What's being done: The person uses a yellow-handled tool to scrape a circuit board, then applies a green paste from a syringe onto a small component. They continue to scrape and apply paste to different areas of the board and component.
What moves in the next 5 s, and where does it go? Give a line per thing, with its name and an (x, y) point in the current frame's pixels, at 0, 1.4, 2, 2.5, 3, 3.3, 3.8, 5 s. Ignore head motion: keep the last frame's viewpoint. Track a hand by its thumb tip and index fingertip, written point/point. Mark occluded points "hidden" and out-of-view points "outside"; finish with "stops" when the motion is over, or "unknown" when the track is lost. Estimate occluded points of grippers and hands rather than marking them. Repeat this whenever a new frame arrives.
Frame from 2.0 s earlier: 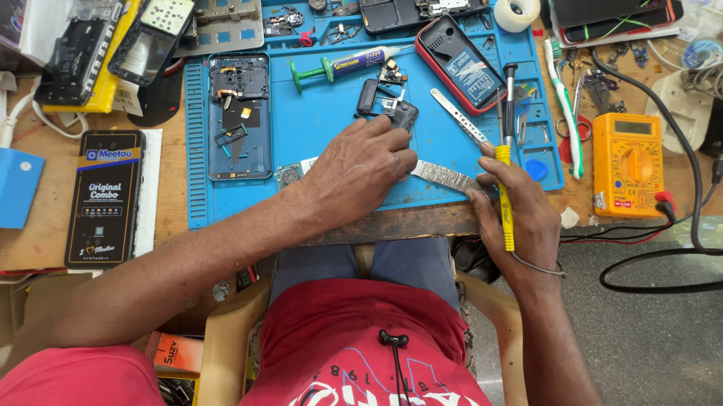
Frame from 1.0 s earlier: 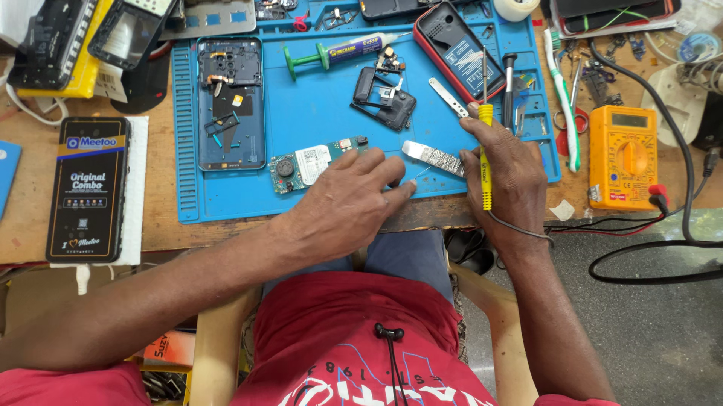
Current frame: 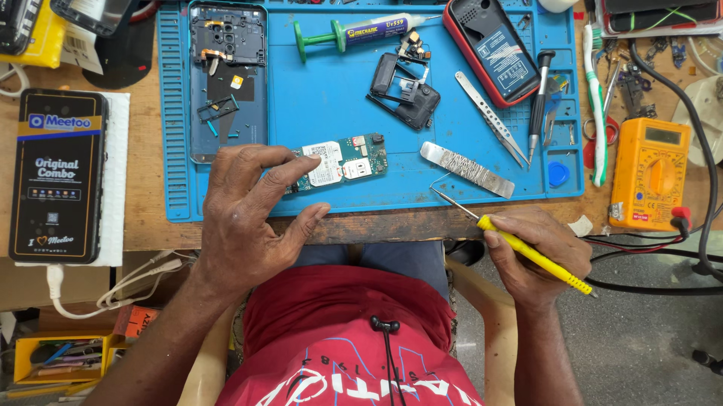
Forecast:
yellow-handled soldering tool: (523, 247) (440, 244) (439, 244) (439, 242) (449, 242) (445, 245) (517, 254) (514, 255)
left hand: (324, 208)/(313, 163) (342, 186)/(340, 140) (342, 185)/(340, 142) (342, 185)/(340, 142) (342, 187)/(340, 142) (343, 188)/(341, 144) stops
right hand: (489, 225)/(499, 214) (415, 220)/(421, 210) (413, 221)/(419, 211) (414, 219)/(420, 209) (420, 218)/(428, 208) (418, 221)/(425, 211) (487, 228)/(497, 218) (484, 231)/(491, 221)

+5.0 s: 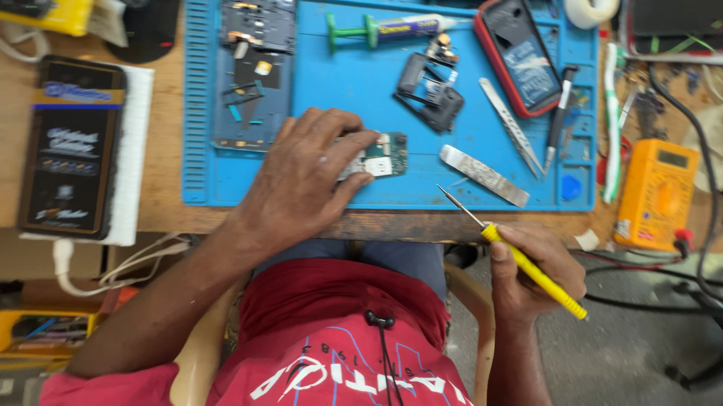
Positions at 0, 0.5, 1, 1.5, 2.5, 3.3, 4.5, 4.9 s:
yellow-handled soldering tool: (522, 261) (462, 245) (461, 244) (461, 243) (461, 242) (465, 244) stops
right hand: (495, 235)/(503, 226) (435, 220)/(445, 209) (434, 219)/(445, 209) (433, 219)/(445, 209) (433, 219)/(445, 209) (436, 217)/(445, 208) (434, 219)/(444, 210) (441, 218)/(449, 208)

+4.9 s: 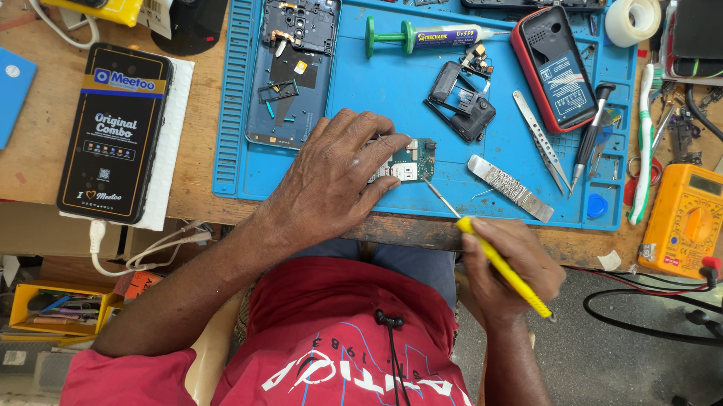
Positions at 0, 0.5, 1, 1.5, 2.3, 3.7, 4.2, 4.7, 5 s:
left hand: (396, 184)/(405, 139) (396, 177)/(416, 122) (399, 165)/(422, 134) stops

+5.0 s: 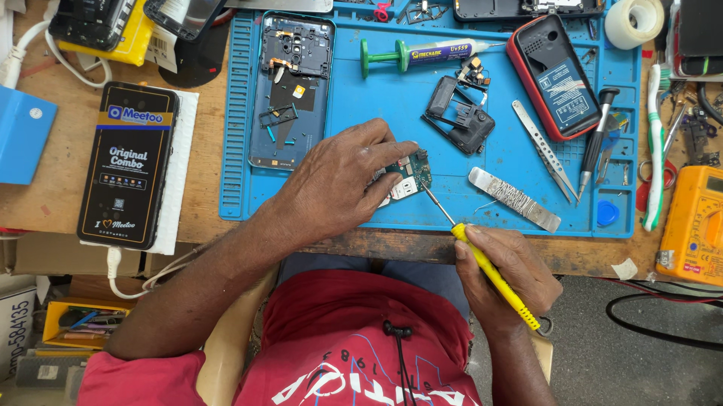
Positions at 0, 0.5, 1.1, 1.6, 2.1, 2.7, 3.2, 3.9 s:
yellow-handled soldering tool: (486, 265) (486, 265) (491, 267) (488, 268) (504, 271) (560, 274) (552, 255) outside
left hand: (396, 178)/(414, 150) (396, 179)/(414, 150) (396, 178)/(415, 150) (397, 179)/(417, 150) (398, 180)/(418, 150) (401, 183)/(414, 156) (380, 208)/(402, 154) (382, 199)/(400, 165)
right hand: (460, 238)/(473, 229) (459, 237)/(472, 229) (464, 238)/(477, 229) (462, 238)/(475, 231) (475, 239)/(487, 232) (534, 245)/(545, 235) (530, 230)/(545, 220) outside

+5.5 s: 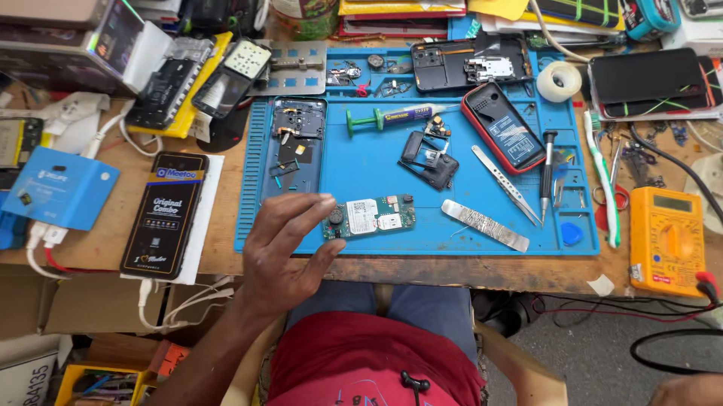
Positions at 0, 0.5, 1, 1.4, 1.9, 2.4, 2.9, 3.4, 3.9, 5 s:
green phone circuit board: (369, 217) (364, 204) (365, 200) (365, 199) (365, 200) (367, 200) (366, 201) (366, 200) (365, 201) (370, 193)
left hand: (347, 241)/(334, 201) (350, 227)/(348, 177) (348, 227)/(354, 178) (348, 227)/(352, 180) (348, 226)/(350, 180) (349, 226)/(350, 181) (350, 227)/(351, 181) (349, 225)/(350, 180) (348, 226)/(349, 180) (354, 221)/(351, 176)

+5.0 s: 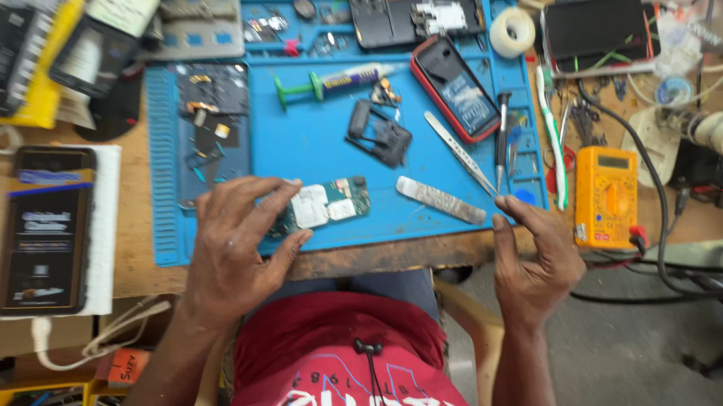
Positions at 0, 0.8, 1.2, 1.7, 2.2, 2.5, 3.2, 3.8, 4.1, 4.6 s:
green phone circuit board: (321, 204) (313, 212) (305, 209) (318, 200) (328, 201) (330, 201) (314, 218) stops
flux paste syringe with green plunger: (339, 81) (339, 81) (339, 81) (339, 81) (339, 81) (339, 81) (339, 81) (329, 110) (431, 35) (480, 219)
left hand: (306, 237)/(297, 188) (306, 238)/(299, 190) (308, 240)/(303, 197) (320, 237)/(327, 205) (323, 238)/(325, 200) (326, 238)/(326, 199) (297, 241)/(279, 209) (210, 241)/(186, 226) (218, 238)/(192, 221) (344, 265)/(342, 241)
right hand: (499, 220)/(513, 207) (398, 185)/(403, 173) (384, 234)/(372, 217) (495, 251)/(503, 236) (580, 134)/(587, 121) (544, 150)/(552, 133) (448, 192)/(448, 170) (354, 113)/(324, 92) (404, 88)/(420, 48) (486, 219)/(574, 211)

